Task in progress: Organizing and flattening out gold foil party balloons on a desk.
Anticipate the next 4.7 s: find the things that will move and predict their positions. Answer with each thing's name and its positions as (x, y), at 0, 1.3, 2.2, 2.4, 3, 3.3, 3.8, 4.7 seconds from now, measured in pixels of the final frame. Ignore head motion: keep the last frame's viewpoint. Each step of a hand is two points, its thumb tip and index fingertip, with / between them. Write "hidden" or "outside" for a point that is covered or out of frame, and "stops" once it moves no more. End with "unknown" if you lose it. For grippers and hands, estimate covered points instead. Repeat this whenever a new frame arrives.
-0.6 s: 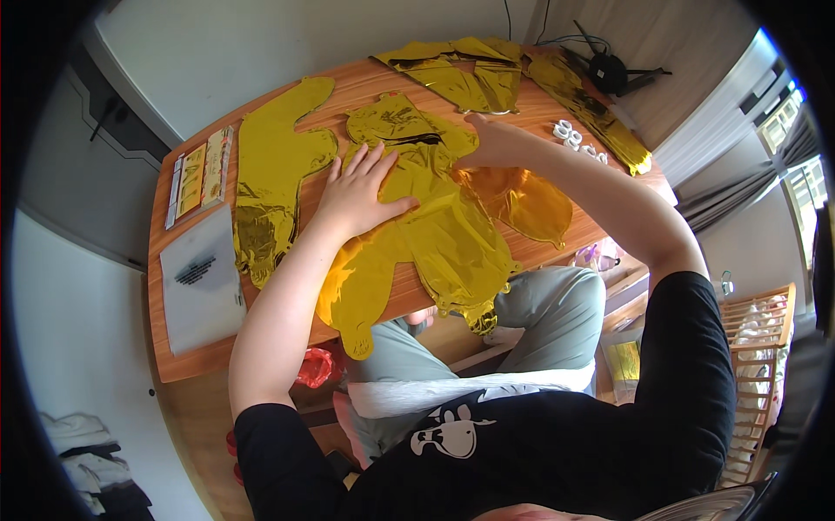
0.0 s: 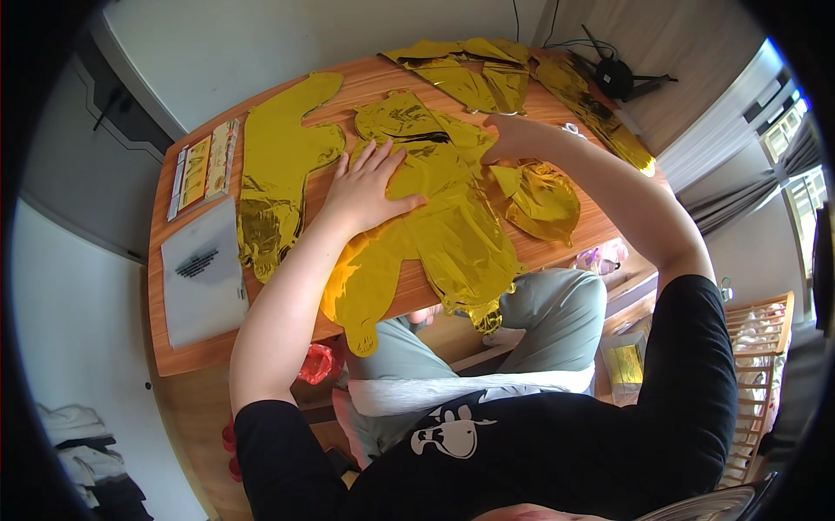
gold foil letter balloon: (441, 212) (431, 220) (428, 221) (438, 216) (437, 215) (438, 212) (442, 214) (423, 222)
right hand: (487, 162)/(490, 132) (471, 186)/(459, 155) (502, 250)/(493, 230) (546, 202)/(528, 198) (541, 212)/(539, 208) (544, 201)/(570, 164) (497, 285)/(488, 246) (410, 190)/(424, 144)

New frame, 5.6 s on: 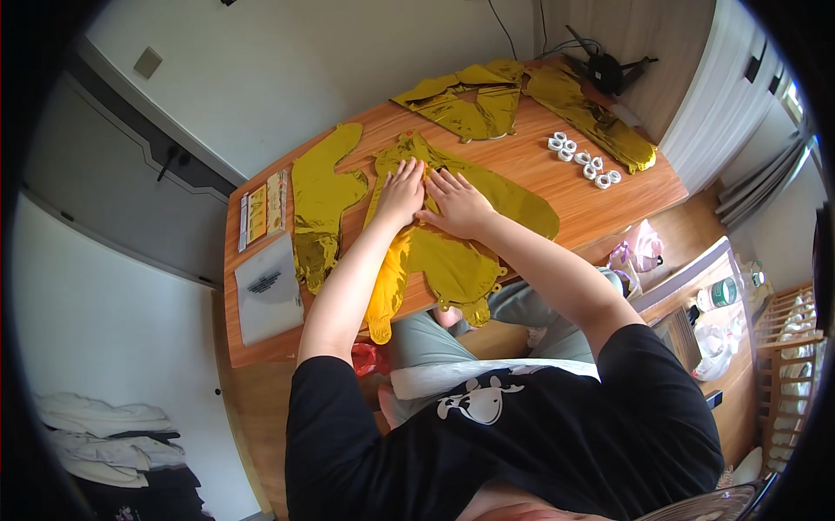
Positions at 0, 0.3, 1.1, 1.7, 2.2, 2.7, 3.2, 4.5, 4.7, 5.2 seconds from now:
right hand: (418, 216)/(430, 177) (455, 179)/(441, 162) (471, 173)/(483, 151) (477, 187)/(493, 168) (477, 204)/(474, 194) (442, 234)/(433, 215) (446, 199)/(445, 171) unknown

